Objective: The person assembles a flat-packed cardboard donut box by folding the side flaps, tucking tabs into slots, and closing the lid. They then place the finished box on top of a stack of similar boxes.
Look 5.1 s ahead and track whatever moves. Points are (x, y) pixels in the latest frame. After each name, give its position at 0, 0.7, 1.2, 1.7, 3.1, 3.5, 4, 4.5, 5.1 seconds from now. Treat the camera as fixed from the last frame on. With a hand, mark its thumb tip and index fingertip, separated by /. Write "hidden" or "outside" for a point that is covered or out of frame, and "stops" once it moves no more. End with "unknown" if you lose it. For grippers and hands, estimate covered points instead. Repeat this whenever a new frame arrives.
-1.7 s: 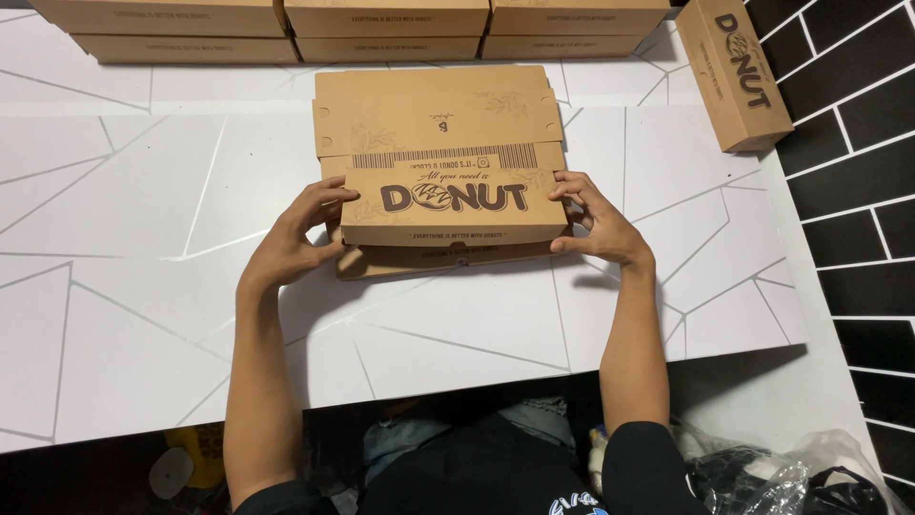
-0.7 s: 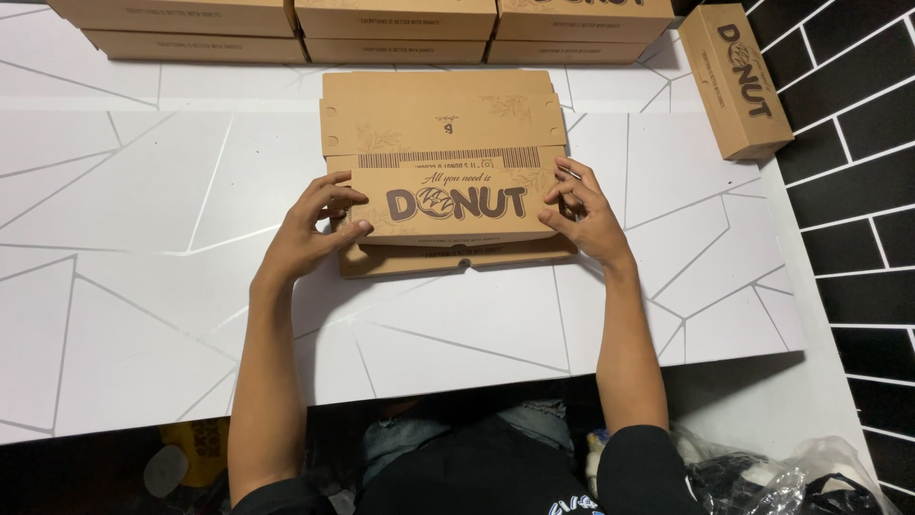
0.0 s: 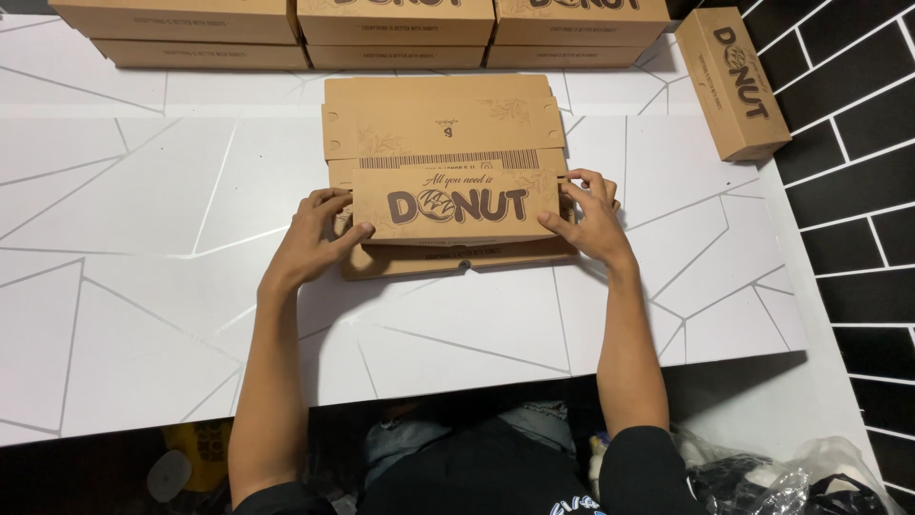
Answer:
assembled brown donut box: (456, 205) (457, 192) (454, 179) (457, 180) (450, 163) (450, 176) (695, 104) (707, 109) (704, 94)
left hand: (377, 227)/(353, 203) (360, 221)/(343, 171) (377, 214)/(360, 173) (377, 207)/(357, 169) (364, 199)/(341, 160) (346, 184)/(345, 170) (364, 187)/(359, 180) stops
right hand: (534, 218)/(550, 199) (545, 206)/(561, 150) (529, 212)/(536, 170) (545, 192)/(545, 163) (531, 196)/(546, 164) (547, 195)/(554, 184) (722, 186)/(727, 195) (718, 164)/(724, 180) (692, 145)/(716, 157)

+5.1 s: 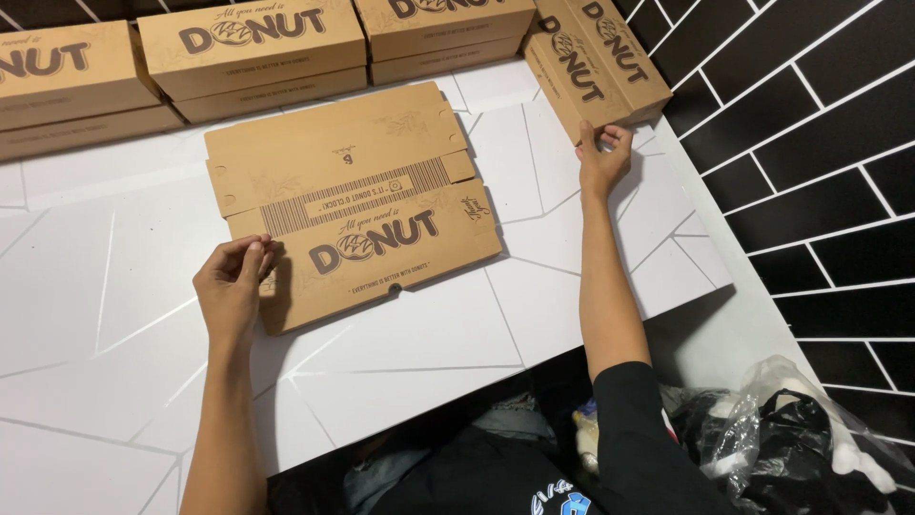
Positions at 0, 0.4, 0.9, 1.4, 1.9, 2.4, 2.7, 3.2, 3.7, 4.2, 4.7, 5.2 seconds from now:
assembled brown donut box: (575, 74) (575, 68) (569, 66) (553, 68) stops
left hand: (261, 245)/(260, 237) (260, 244)/(261, 236) (260, 245)/(261, 237) (294, 258)/(290, 252) (352, 311)/(341, 264) (349, 302)/(340, 273) (349, 304)/(338, 275) (349, 303)/(339, 274) (349, 304)/(339, 275) (347, 304)/(336, 275) (349, 313)/(333, 274) (350, 319)/(332, 274)
right hand: (583, 122)/(608, 128) (573, 122)/(602, 111) (573, 124)/(602, 112) (548, 125)/(566, 123) (414, 296)/(393, 246) (410, 285)/(399, 258) (407, 286)/(397, 259) (408, 284)/(397, 261) (406, 285)/(396, 260) (408, 283)/(396, 259) (418, 293)/(399, 254) (422, 297)/(397, 252)

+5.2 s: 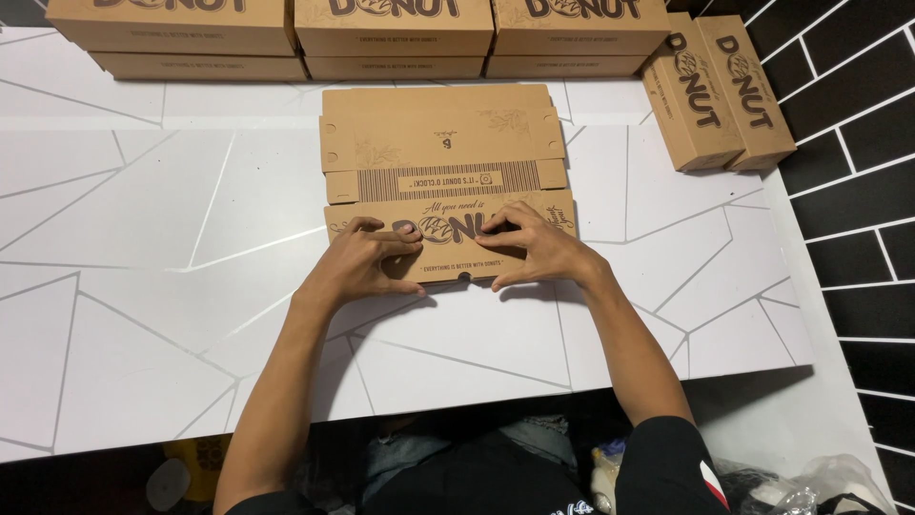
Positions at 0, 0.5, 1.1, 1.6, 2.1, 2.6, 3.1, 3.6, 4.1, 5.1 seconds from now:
flat cardboard donut box blank: (448, 183) (448, 183) (448, 180) (451, 177) (470, 142) (478, 131) (458, 174) (451, 166) (453, 167) (445, 155)
left hand: (425, 296)/(416, 249) (425, 289)/(418, 248) (427, 283)/(426, 249) (427, 270)/(427, 258) (286, 184)/(280, 158) (350, 217)/(354, 204) (344, 230)/(334, 210) (363, 229)/(346, 211) (400, 240)/(378, 226) (458, 290)/(444, 230)
right hand: (494, 292)/(479, 243) (492, 285)/(480, 243) (492, 274)/(486, 257) (503, 264)/(480, 240) (567, 146)/(531, 134) unknown

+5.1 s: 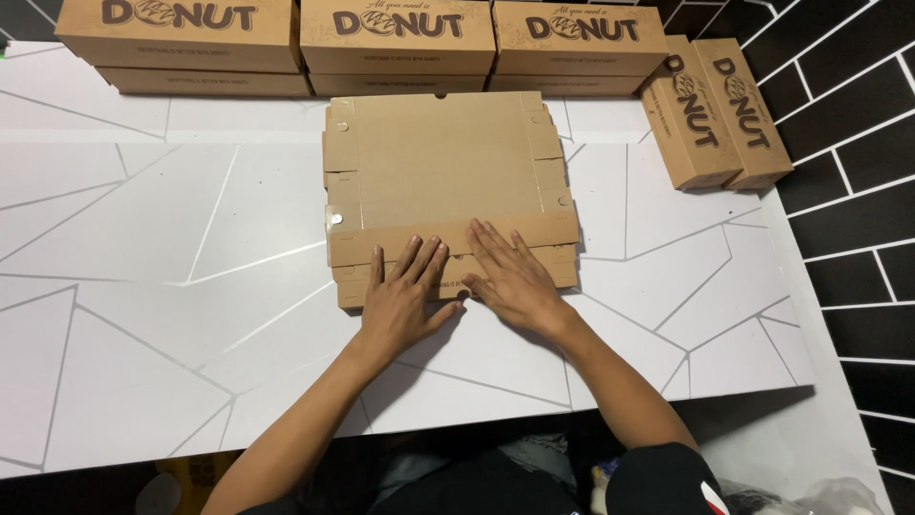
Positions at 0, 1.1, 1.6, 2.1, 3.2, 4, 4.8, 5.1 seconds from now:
flat cardboard donut box blank: (448, 175) (445, 173) (446, 172) (445, 172) (445, 173) (475, 169) (465, 166) (466, 166)
left hand: (459, 308)/(446, 248) (454, 302)/(419, 238) (442, 308)/(436, 244) (462, 306)/(437, 241) (448, 313)/(441, 247) (355, 231)/(309, 200) (376, 231)/(318, 198) (376, 230)/(317, 198)
right hand: (460, 276)/(468, 234) (496, 250)/(527, 213) (421, 300)/(442, 237) (498, 249)/(538, 209) (433, 304)/(460, 233) (470, 285)/(497, 228) (371, 303)/(389, 238) (471, 266)/(498, 219)

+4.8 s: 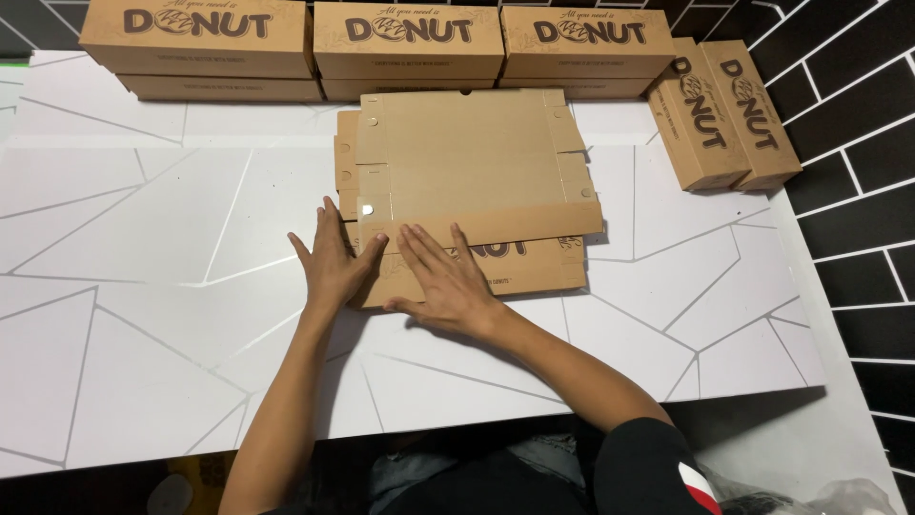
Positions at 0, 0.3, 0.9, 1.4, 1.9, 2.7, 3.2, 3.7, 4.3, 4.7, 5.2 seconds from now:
left hand: (386, 233)/(329, 200) (386, 232)/(328, 200) (386, 231)/(336, 198) (384, 230)/(336, 199) (381, 230)/(336, 201) (374, 229)/(340, 200) (367, 229)/(368, 203) (371, 229)/(371, 209) (381, 232)/(373, 214) stops
right hand: (382, 303)/(399, 239) (480, 267)/(507, 221) (396, 292)/(422, 230) (493, 263)/(519, 221) (435, 286)/(465, 228) (481, 279)/(495, 233) (433, 287)/(456, 234) (473, 256)/(489, 220) (374, 307)/(389, 250) (498, 249)/(519, 217) (380, 295)/(402, 242)

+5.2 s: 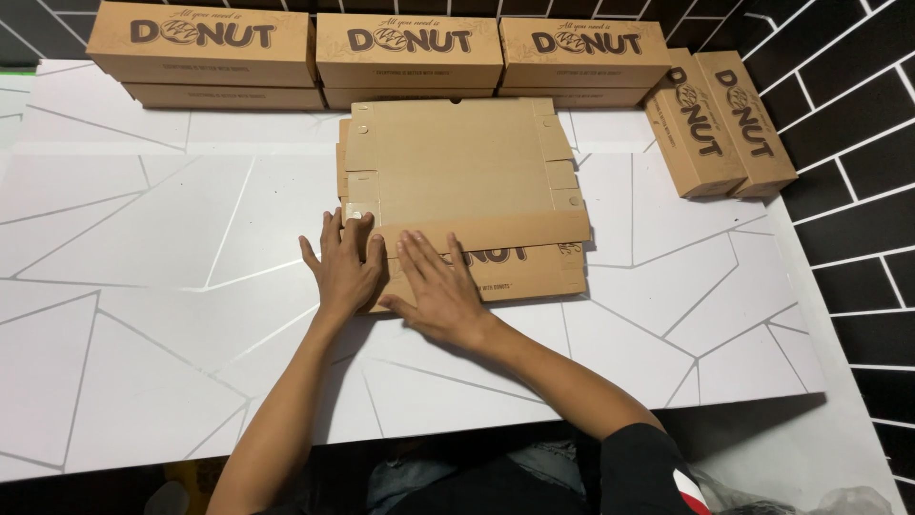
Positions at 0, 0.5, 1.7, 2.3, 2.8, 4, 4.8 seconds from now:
right hand: (380, 298)/(402, 245) (529, 240)/(552, 216) (505, 263)/(534, 229) (389, 299)/(396, 253) (531, 267)/(540, 240) (514, 259)/(539, 228) (462, 278)/(471, 238)

